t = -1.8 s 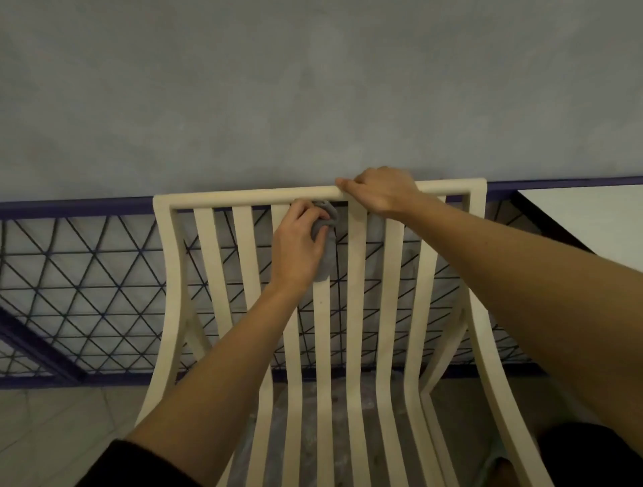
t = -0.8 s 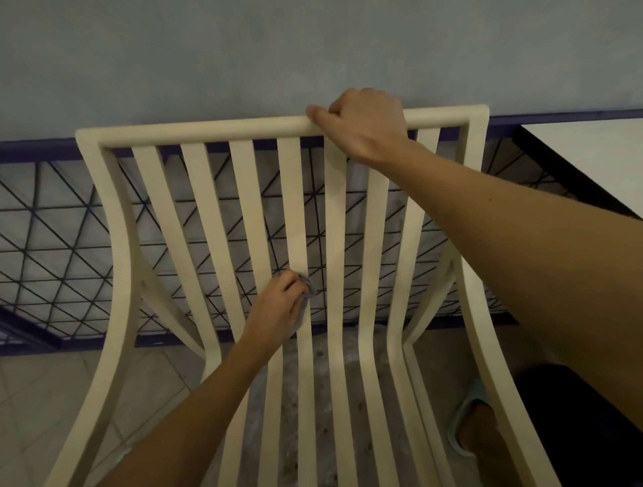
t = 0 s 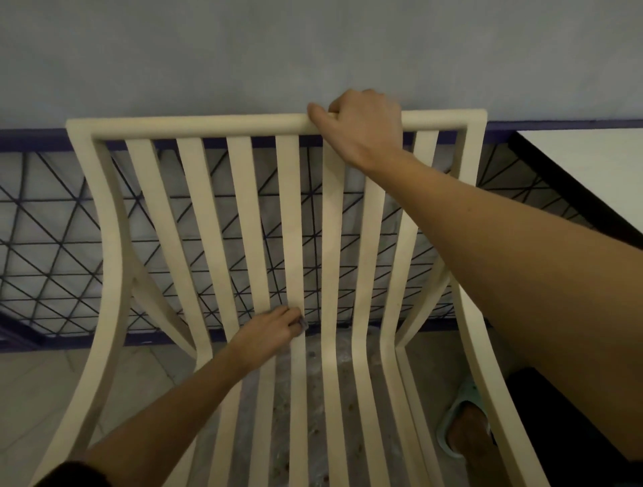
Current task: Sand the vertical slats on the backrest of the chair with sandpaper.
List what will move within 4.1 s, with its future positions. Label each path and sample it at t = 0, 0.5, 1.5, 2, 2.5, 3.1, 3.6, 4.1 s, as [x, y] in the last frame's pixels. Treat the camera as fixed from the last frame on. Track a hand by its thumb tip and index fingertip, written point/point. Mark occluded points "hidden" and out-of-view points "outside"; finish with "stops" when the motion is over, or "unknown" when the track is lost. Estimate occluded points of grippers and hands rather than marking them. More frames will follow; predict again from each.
gray cloth-like sanding sheet: [300, 323] [296, 205] [334, 161] [331, 217] [317, 211] [317, 292] [320, 346] [353, 243]
left hand: [271, 348]/[297, 331] [282, 218]/[294, 208] [329, 113]/[326, 127] [333, 111]/[326, 127] [332, 111]/[325, 124] [343, 121]/[322, 125] [343, 123]/[321, 120] [354, 117]/[323, 130]
right hand: [314, 100]/[336, 133] [315, 103]/[340, 137] [334, 171]/[333, 151] [333, 221]/[331, 209] [321, 217]/[320, 202] [326, 307]/[320, 297] [332, 360]/[322, 353] [353, 238]/[354, 225]

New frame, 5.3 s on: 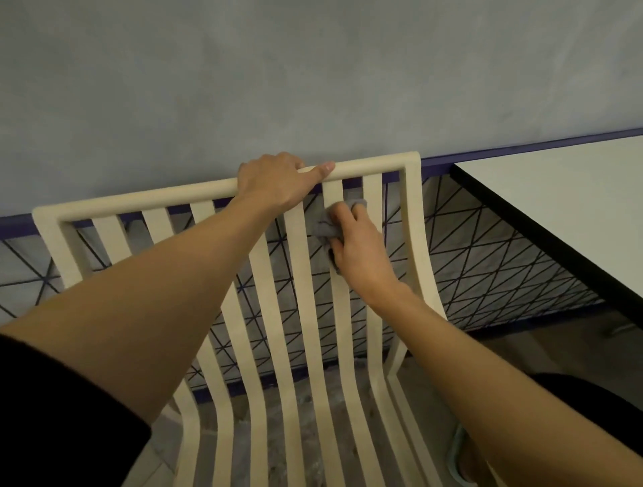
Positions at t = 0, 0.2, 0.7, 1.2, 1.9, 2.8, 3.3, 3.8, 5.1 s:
gray cloth-like sanding sheet: [330, 229] [335, 263] [337, 328] [341, 380] [360, 188] [363, 326] [368, 380] outside outside
left hand: [334, 163]/[302, 187] [334, 164]/[301, 187] [334, 167]/[301, 183] [332, 167]/[301, 183] [334, 166]/[301, 186] [334, 166]/[300, 182] [329, 168]/[298, 177] [310, 387]/[314, 362] outside
right hand: [334, 232]/[330, 218] [337, 264]/[333, 254] [344, 335]/[342, 327] [357, 385]/[350, 380] [366, 186]/[371, 179] [371, 330]/[372, 326] [373, 390]/[366, 377] [370, 479]/[363, 468] [249, 482]/[248, 443]

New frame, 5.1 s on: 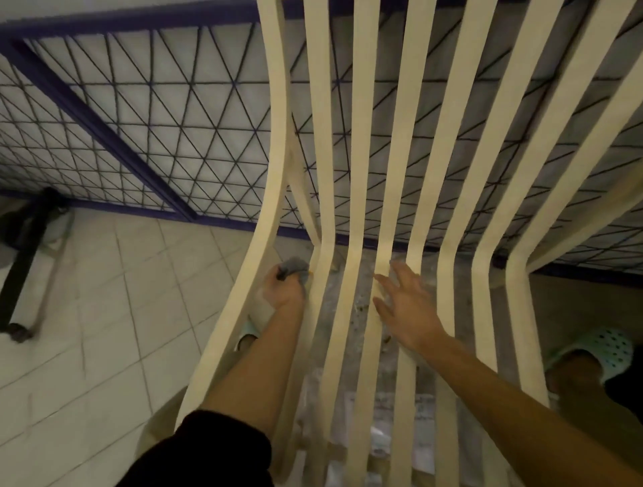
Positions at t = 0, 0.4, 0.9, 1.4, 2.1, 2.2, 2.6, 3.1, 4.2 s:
gray cloth-like sanding sheet: [292, 269] [313, 257] [301, 274] [283, 325] [295, 301] [302, 281] [307, 258] [281, 341] [374, 427]
left hand: [291, 277]/[293, 269] [317, 256]/[322, 263] [302, 278]/[311, 275] [291, 328]/[293, 327] [297, 307]/[306, 302] [302, 283]/[308, 279] [306, 261]/[312, 257] [284, 345]/[288, 349] [353, 388]/[369, 395]
right hand: [376, 295]/[378, 271] [359, 291]/[363, 269] [359, 290]/[363, 272] [359, 292]/[363, 276] [361, 290]/[362, 275] [360, 290]/[361, 274] [360, 293]/[362, 276] [362, 294]/[364, 272] [385, 436]/[391, 401]

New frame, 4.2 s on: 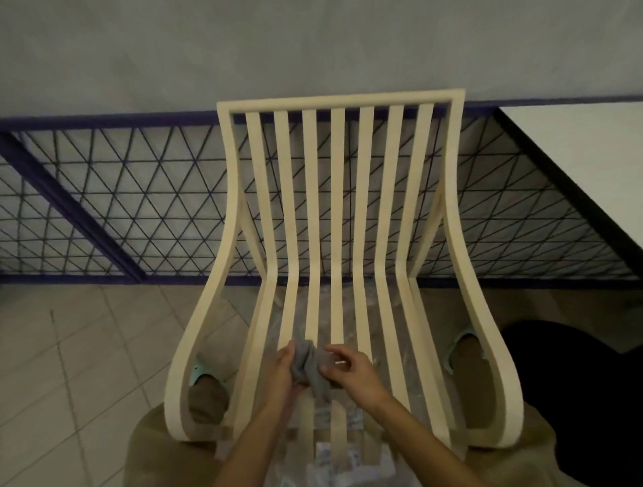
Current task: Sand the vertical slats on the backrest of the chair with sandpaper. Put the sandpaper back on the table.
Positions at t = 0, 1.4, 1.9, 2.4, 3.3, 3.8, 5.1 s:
gray cloth-like sanding sheet: [312, 367] [331, 338] [422, 231] outside outside outside outside
left hand: [296, 343]/[308, 350] [325, 298]/[336, 292] [409, 196]/[394, 181] [637, 175]/outside outside outside outside
right hand: [319, 367]/[322, 348] [352, 327]/[347, 324] [436, 228]/[432, 217] outside outside outside outside

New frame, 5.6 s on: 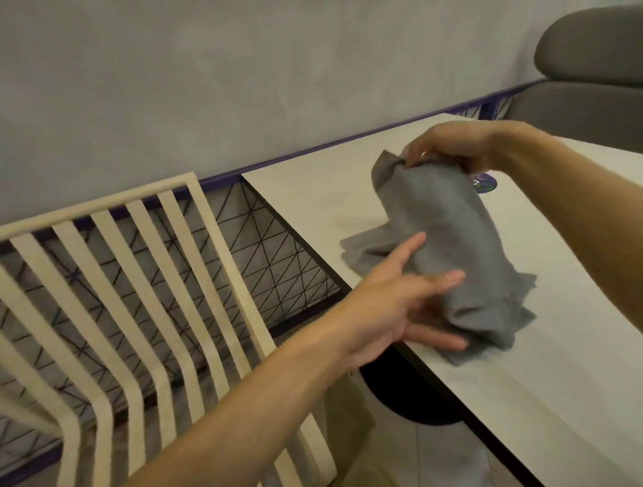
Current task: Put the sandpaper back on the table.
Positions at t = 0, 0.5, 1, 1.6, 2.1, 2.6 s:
gray cloth-like sanding sheet: [449, 246] [433, 284] [431, 273] [424, 268] [430, 282] [406, 270]
left hand: [457, 283]/[433, 235] [369, 214]/[367, 197] [365, 193]/[360, 189] [385, 221]/[382, 215] [376, 237]/[367, 227] [361, 262]/[365, 244]
right hand: [404, 168]/[397, 176] [423, 232]/[441, 239] [442, 242]/[456, 254] [428, 305]/[455, 292] [448, 317]/[486, 315] [391, 297]/[417, 292]

